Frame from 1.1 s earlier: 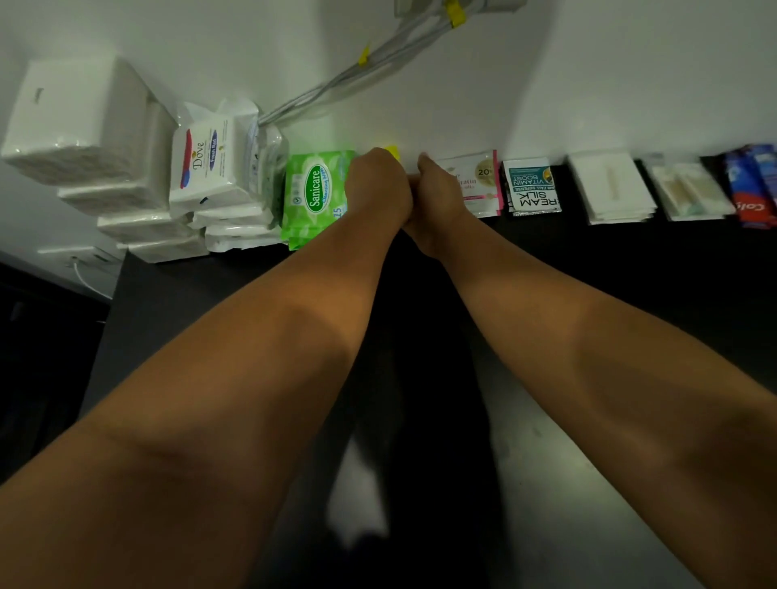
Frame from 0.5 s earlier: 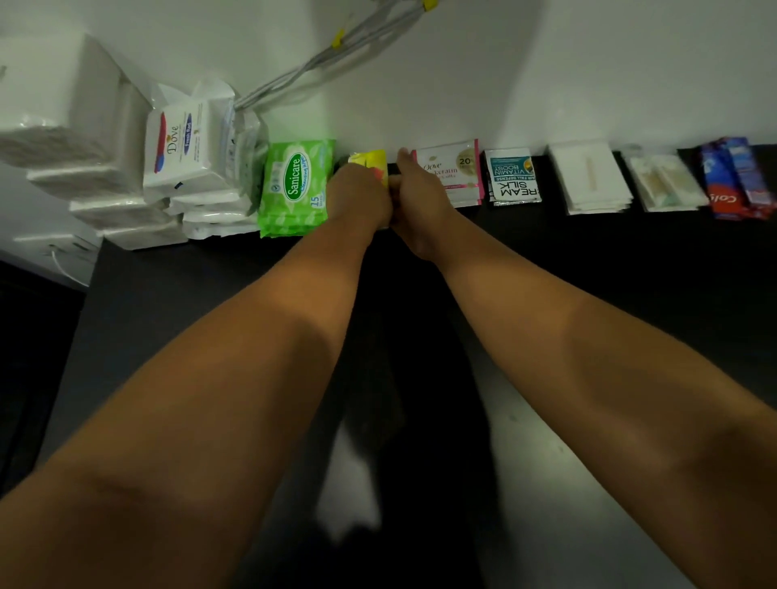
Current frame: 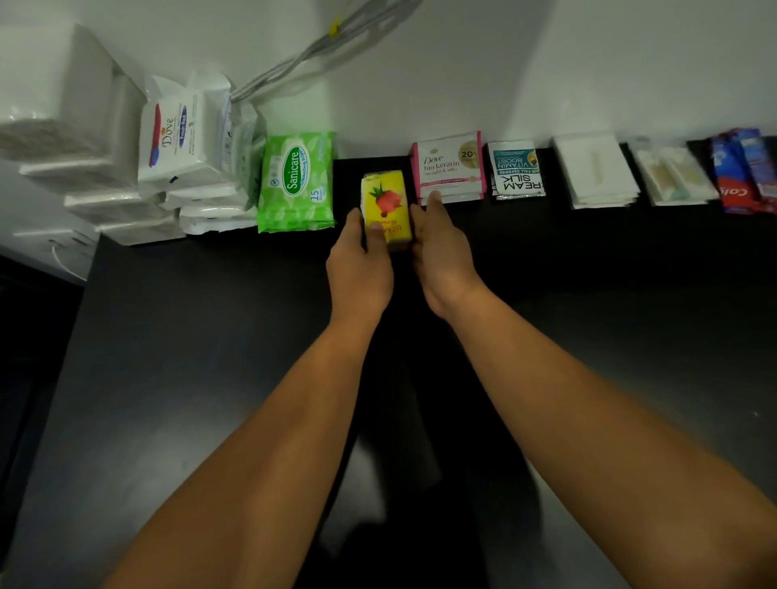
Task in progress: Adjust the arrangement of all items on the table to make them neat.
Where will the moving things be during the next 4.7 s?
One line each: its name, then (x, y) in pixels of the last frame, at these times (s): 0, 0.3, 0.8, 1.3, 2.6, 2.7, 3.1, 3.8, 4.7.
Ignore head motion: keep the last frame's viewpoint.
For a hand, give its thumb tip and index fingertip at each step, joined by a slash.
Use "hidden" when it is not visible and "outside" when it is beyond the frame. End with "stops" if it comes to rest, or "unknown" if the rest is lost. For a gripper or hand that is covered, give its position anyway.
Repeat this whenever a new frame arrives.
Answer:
stack of yellow strawberry-print packets: (386, 206) (386, 173) (384, 160) stops
green Sanicare wipes packs: (296, 180) (296, 180) (296, 180) (296, 180) (302, 187) (302, 186) (308, 181) (314, 245) (309, 188)
left hand: (374, 223)/(376, 213) (374, 193)/(384, 195) (376, 182)/(374, 182) (277, 244)/(267, 232) (277, 220)/(283, 214) (280, 217)/(283, 215) (290, 218)/(289, 211) (287, 282)/(291, 268) (294, 230)/(283, 200)
right hand: (428, 198)/(383, 210) (423, 170)/(384, 180) (418, 143)/(375, 161) (337, 224)/(349, 207) (326, 210)/(316, 207) (327, 207)/(317, 205) (329, 199)/(322, 194) (343, 268)/(334, 246) (342, 216)/(331, 201)

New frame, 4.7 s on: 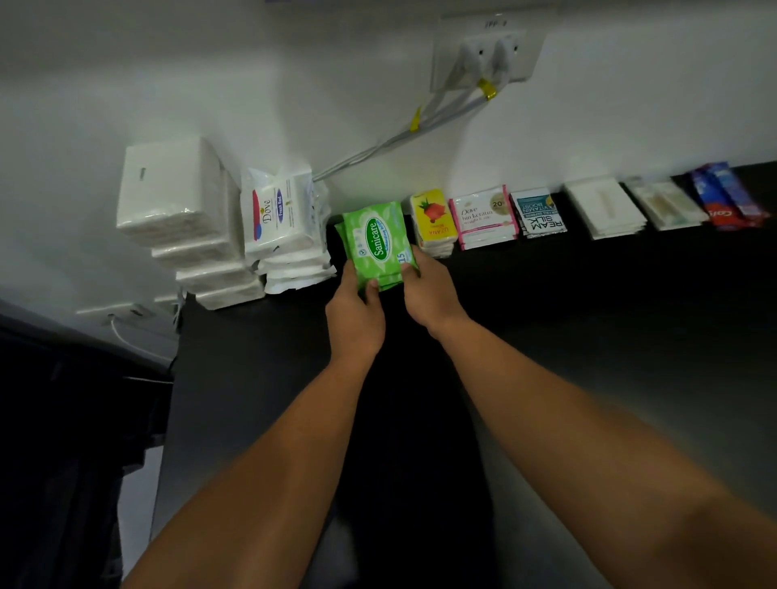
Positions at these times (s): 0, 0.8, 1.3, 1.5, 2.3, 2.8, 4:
stack of white tissue packs: (188, 221) (188, 221) (188, 221) (190, 222) (180, 260) (171, 269) (170, 226)
left hand: (369, 281)/(356, 256) (342, 315)/(343, 293) (153, 281)/(175, 276) (151, 270)/(203, 258) (135, 315)/(191, 300) (117, 306)/(185, 297) (128, 257)/(181, 253)
right hand: (406, 265)/(393, 254) (399, 299)/(412, 285) (223, 308)/(231, 274) (219, 303)/(234, 271) (223, 349)/(223, 319) (207, 280)/(198, 294) (205, 240)/(197, 250)

